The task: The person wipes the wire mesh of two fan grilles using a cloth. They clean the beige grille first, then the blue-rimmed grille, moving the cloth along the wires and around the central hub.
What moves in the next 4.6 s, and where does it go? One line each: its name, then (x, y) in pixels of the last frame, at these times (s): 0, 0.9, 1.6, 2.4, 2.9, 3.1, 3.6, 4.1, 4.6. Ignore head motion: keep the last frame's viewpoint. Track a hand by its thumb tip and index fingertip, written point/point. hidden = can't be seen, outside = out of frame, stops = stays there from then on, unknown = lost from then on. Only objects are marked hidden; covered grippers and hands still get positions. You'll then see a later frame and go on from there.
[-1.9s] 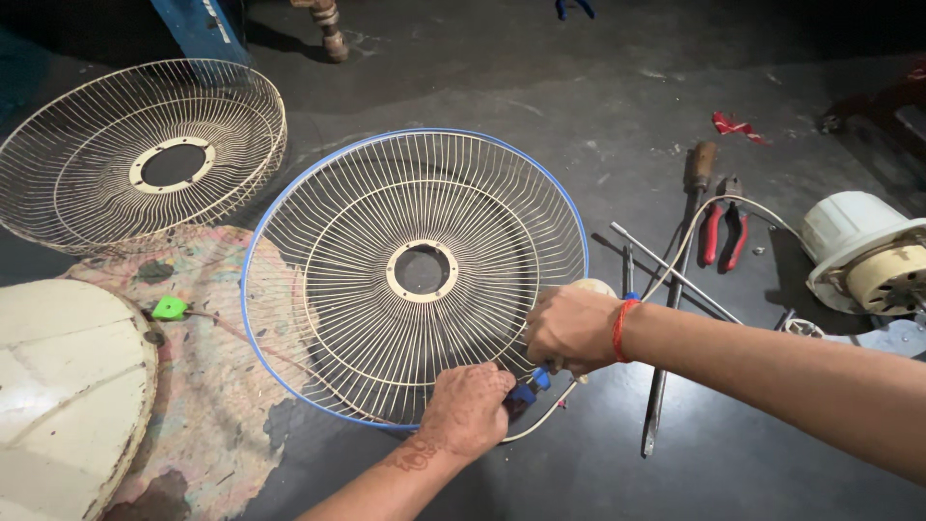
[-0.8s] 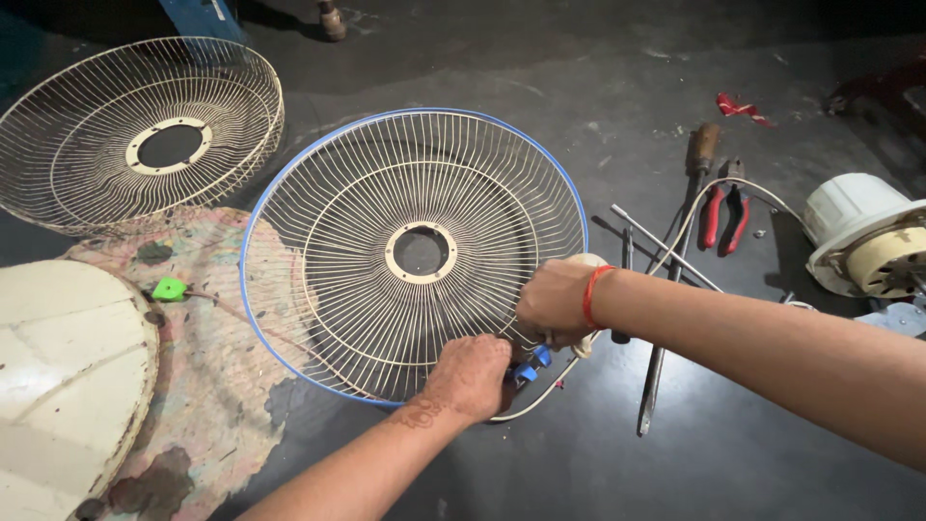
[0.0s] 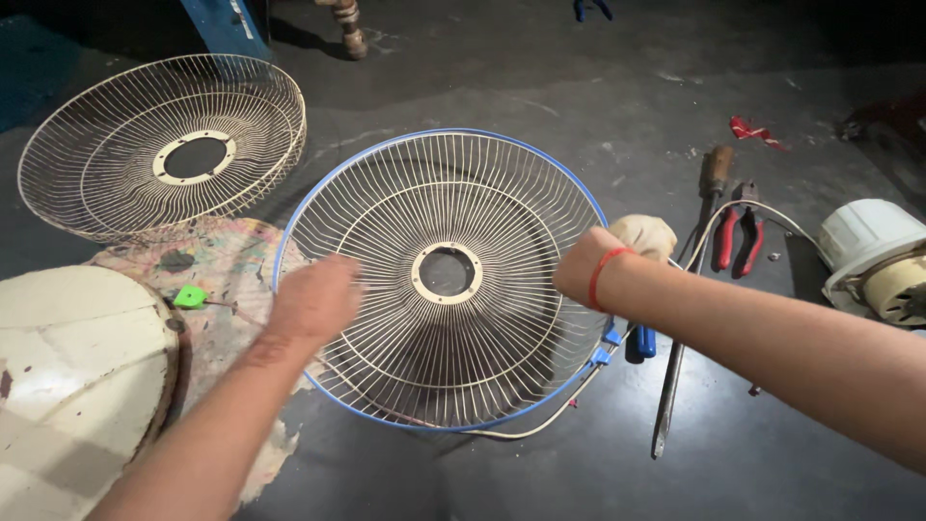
dirty beige cloth: (641, 240) (442, 328) (431, 368) (433, 354) (404, 321) (405, 314) (388, 377) (417, 388) (433, 274)
left hand: (358, 290)/(352, 280) (280, 316)/(266, 288) (286, 318)/(261, 281) (292, 317)/(269, 286) (287, 312)/(266, 272) (286, 316)/(264, 272) (299, 313)/(264, 272) (303, 318)/(270, 276) (312, 326)/(271, 290)
right hand: (588, 294)/(586, 292) (461, 368)/(415, 319) (440, 389)/(425, 356) (428, 316)/(419, 335) (415, 347)/(397, 307) (421, 337)/(403, 306) (377, 386)/(380, 361) (406, 375)/(408, 386) (427, 259)/(419, 257)

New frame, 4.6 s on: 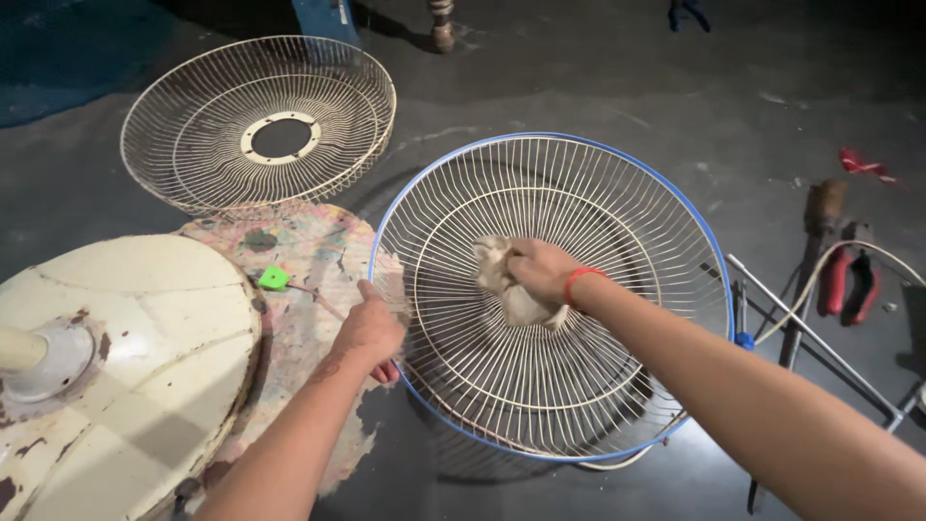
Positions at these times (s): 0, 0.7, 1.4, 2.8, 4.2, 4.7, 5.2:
blue-rimmed fan grille: (544, 292) (535, 272) (527, 270) (538, 273) (539, 277) (553, 280) (560, 274)
dirty beige cloth: (514, 287) (477, 284) (455, 393) (495, 312) (523, 303) (535, 287) (518, 305)
left hand: (388, 325)/(350, 283) (385, 352)/(342, 308) (383, 347)/(344, 307) (387, 341)/(353, 301) (415, 361)/(399, 332) (476, 381)/(462, 326) (428, 352)/(441, 348)
right hand: (512, 270)/(498, 266) (489, 309)/(462, 281) (472, 410)/(441, 396) (515, 334)/(489, 326) (541, 317)/(512, 299) (556, 302)/(529, 250) (533, 333)/(512, 289)

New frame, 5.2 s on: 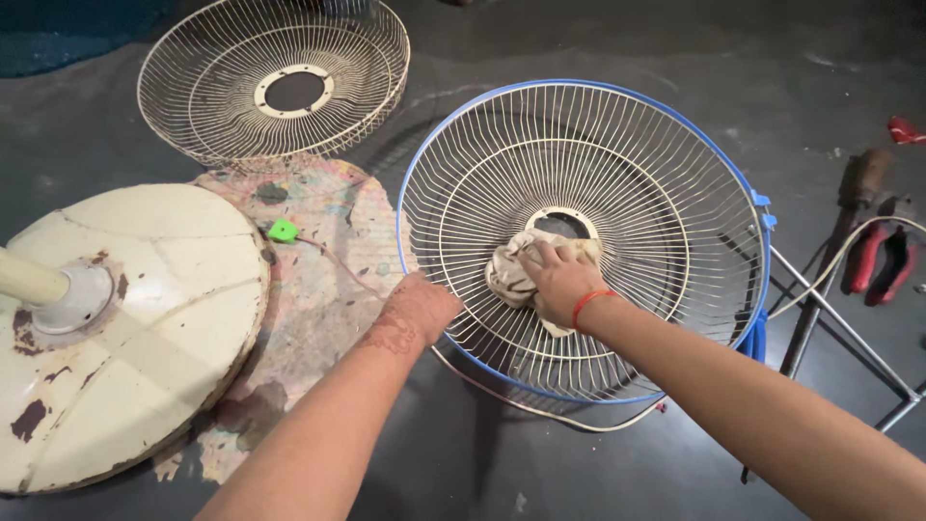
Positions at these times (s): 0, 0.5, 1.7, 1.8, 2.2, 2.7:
dirty beige cloth: (528, 272) (497, 327) (544, 291) (558, 274) (525, 234) (518, 276)
left hand: (437, 315)/(451, 312) (436, 315)/(440, 319) (445, 329)/(447, 332) (452, 333)/(456, 334) (451, 348)/(478, 324) (439, 317)/(443, 317)
right hand: (541, 300)/(522, 256) (514, 359)/(486, 323) (553, 308)/(532, 297) (552, 292)/(534, 273) (558, 257)/(531, 215) (531, 303)/(501, 267)

